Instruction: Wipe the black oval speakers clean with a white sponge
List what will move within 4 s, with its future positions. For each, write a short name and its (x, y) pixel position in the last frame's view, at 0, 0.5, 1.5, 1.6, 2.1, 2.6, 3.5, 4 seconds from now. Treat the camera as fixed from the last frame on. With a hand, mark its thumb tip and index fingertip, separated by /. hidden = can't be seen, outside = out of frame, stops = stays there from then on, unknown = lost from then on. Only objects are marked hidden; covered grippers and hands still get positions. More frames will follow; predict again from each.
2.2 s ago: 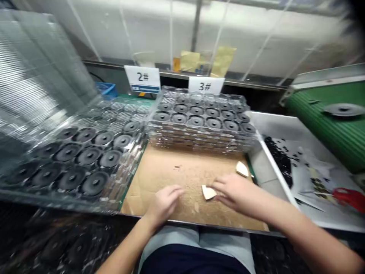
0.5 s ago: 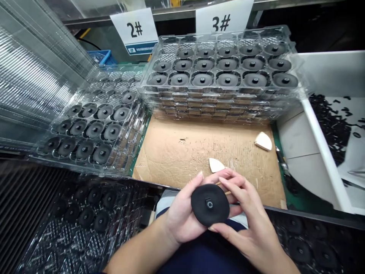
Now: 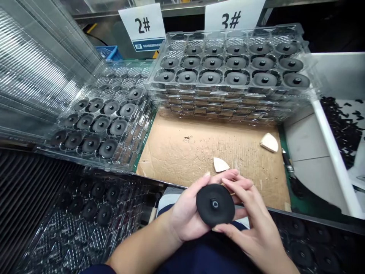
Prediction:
black oval speaker: (215, 205) (209, 206) (225, 195) (223, 191) (220, 191) (221, 191) (199, 210) (180, 199)
left hand: (209, 173)/(239, 174) (206, 172)/(234, 174) (207, 178)/(233, 182) (207, 175)/(231, 182) (205, 176)/(228, 182) (206, 175)/(229, 184) (194, 190)/(211, 191) (173, 183)/(197, 195)
right hand: (216, 220)/(225, 182) (209, 220)/(215, 186) (218, 208)/(235, 178) (217, 203)/(233, 176) (215, 202)/(231, 176) (215, 203)/(230, 177) (201, 227)/(196, 191) (192, 207)/(186, 182)

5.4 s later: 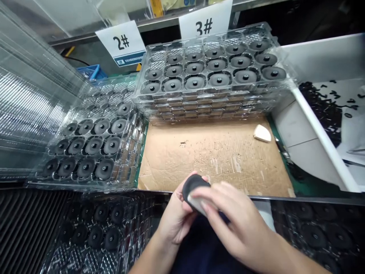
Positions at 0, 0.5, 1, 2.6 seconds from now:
black oval speaker: (196, 191) (221, 204) (222, 209) (212, 202)
white wedge sponge: (197, 203) (225, 190) (234, 165) (223, 197)
left hand: (197, 205)/(199, 175) (221, 216)/(221, 177) (215, 222)/(222, 183) (210, 220)/(206, 177)
right hand: (200, 201)/(185, 194) (249, 204)/(223, 200) (241, 175)/(226, 171) (235, 209)/(216, 193)

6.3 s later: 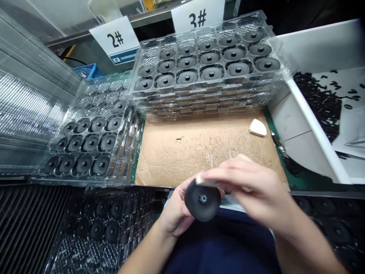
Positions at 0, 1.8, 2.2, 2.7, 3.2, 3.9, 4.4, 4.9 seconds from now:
black oval speaker: (202, 199) (200, 202) (201, 199) (204, 201) (192, 193) (175, 183) (186, 194) (196, 208)
white wedge sponge: (205, 181) (213, 165) (213, 173) (213, 186) (194, 189) (162, 194) (201, 190) (211, 185)
left hand: (188, 210)/(202, 174) (197, 210)/(206, 182) (197, 206)/(205, 177) (204, 200)/(213, 186) unknown
right hand: (219, 183)/(201, 184) (225, 171)/(209, 166) (219, 189)/(211, 185) (215, 186)/(196, 189) (204, 191)/(185, 190) (172, 198)/(157, 193) (208, 195)/(192, 187) (198, 193)/(178, 191)

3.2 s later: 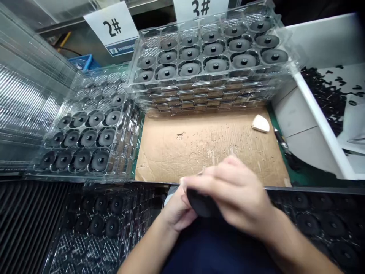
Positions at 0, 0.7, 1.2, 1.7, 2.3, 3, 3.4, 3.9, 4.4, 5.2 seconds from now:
black oval speaker: (196, 189) (179, 179) (191, 190) (202, 204) (193, 203) (190, 204) (192, 205) (193, 206) (194, 214) (196, 217)
white wedge sponge: (199, 185) (167, 190) (207, 186) (216, 181) (222, 177) (215, 179) (214, 178) (214, 178) (210, 179) (209, 180)
right hand: (211, 187)/(191, 186) (177, 194)/(162, 189) (215, 192)/(198, 183) (206, 189)/(184, 187) (220, 173)/(212, 168) (208, 180)/(203, 176) stops

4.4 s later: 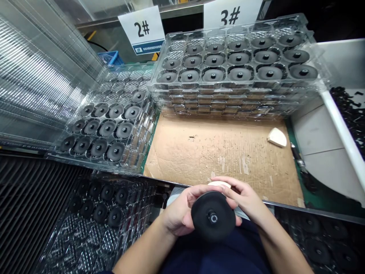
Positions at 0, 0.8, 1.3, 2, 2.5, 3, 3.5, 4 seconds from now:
black oval speaker: (213, 216) (215, 219) (214, 220) (215, 219) (214, 213) (212, 207) (211, 197) (212, 187)
white wedge sponge: (220, 185) (219, 185) (218, 186) (218, 185) (220, 184) (226, 187) (219, 188) (207, 190)
left hand: (187, 225)/(219, 189) (194, 228)/(224, 194) (193, 229)/(223, 195) (196, 226)/(225, 192) (203, 217)/(225, 189) (202, 204)/(225, 189) (189, 189)/(219, 182) (210, 194)/(210, 173)
right hand: (217, 185)/(211, 181) (217, 184)/(210, 182) (217, 185)/(209, 182) (216, 185)/(209, 183) (216, 185)/(208, 182) (216, 187)/(208, 183) (216, 187)/(208, 182) (225, 200)/(208, 186)

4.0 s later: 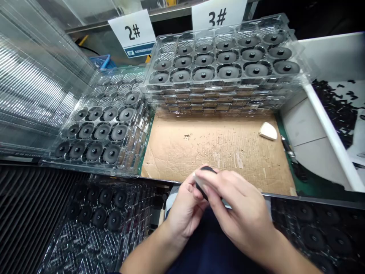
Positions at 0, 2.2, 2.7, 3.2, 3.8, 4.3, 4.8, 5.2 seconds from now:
black oval speaker: (206, 181) hidden hidden (206, 183) (199, 182) (201, 187) (203, 193) (185, 190)
white wedge sponge: (200, 183) (213, 188) (201, 183) (214, 213) (203, 203) (208, 172) (223, 148) (220, 153)
right hand: (217, 191)/(201, 179) (219, 183)/(200, 189) (227, 196)/(200, 198) (222, 205)/(207, 199) (202, 193)/(186, 190) (227, 188)/(206, 177) (228, 147)/(216, 140) (224, 157)/(226, 145)

